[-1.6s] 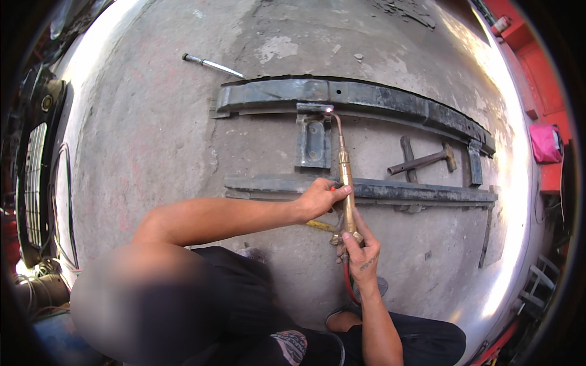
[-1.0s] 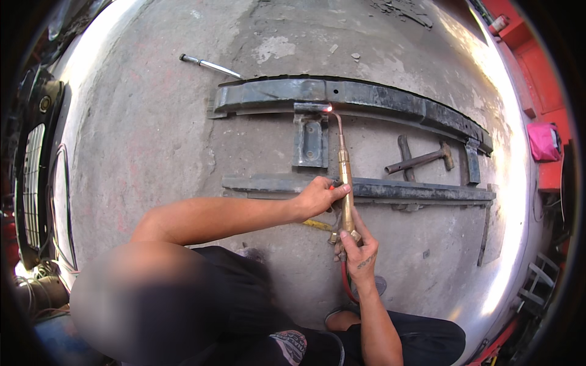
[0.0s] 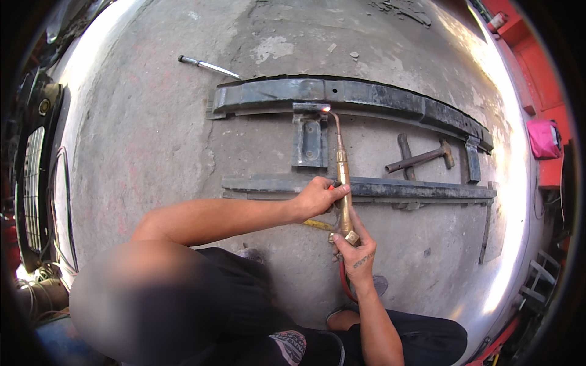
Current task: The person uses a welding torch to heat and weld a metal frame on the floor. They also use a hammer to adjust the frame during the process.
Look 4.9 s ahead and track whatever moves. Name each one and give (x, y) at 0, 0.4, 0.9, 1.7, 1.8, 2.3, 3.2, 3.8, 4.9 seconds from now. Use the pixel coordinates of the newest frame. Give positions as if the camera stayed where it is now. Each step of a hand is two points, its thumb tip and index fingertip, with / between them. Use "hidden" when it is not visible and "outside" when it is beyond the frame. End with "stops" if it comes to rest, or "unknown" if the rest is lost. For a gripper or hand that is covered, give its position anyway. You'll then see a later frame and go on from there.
brass welding torch: (344, 175) (338, 175) (334, 175) (328, 175) (324, 174) (315, 170) (308, 168) stops
red lighter: (331, 187) (326, 186) (325, 185) (318, 185) (314, 184) (307, 180) (302, 181) stops
left hand: (350, 188)/(340, 202) (344, 186)/(337, 202) (343, 184)/(335, 202) (338, 185)/(331, 199) (337, 187)/(329, 199) (325, 183)/(323, 192) (319, 181)/(317, 191) stops
right hand: (336, 236)/(348, 209) (332, 236)/(343, 208) (330, 237)/(342, 208) (326, 236)/(337, 206) (326, 234)/(336, 204) (314, 239)/(322, 206) (311, 239)/(316, 205) stops

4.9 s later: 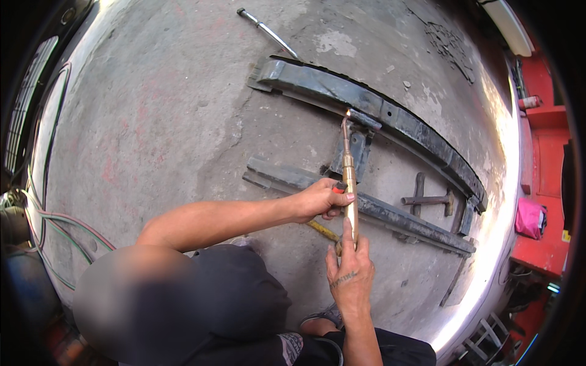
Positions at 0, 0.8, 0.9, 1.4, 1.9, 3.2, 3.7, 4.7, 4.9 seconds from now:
red lighter: (339, 189) (338, 188) (337, 188) (338, 189) (340, 190) (339, 190) (338, 188) (347, 190) (351, 189)
left hand: (356, 196)/(350, 205) (355, 196)/(349, 205) (356, 195)/(349, 204) (356, 195)/(349, 205) (357, 196)/(350, 205) (357, 197)/(350, 206) (357, 195)/(350, 204) (364, 198)/(351, 210) (371, 200)/(352, 209)

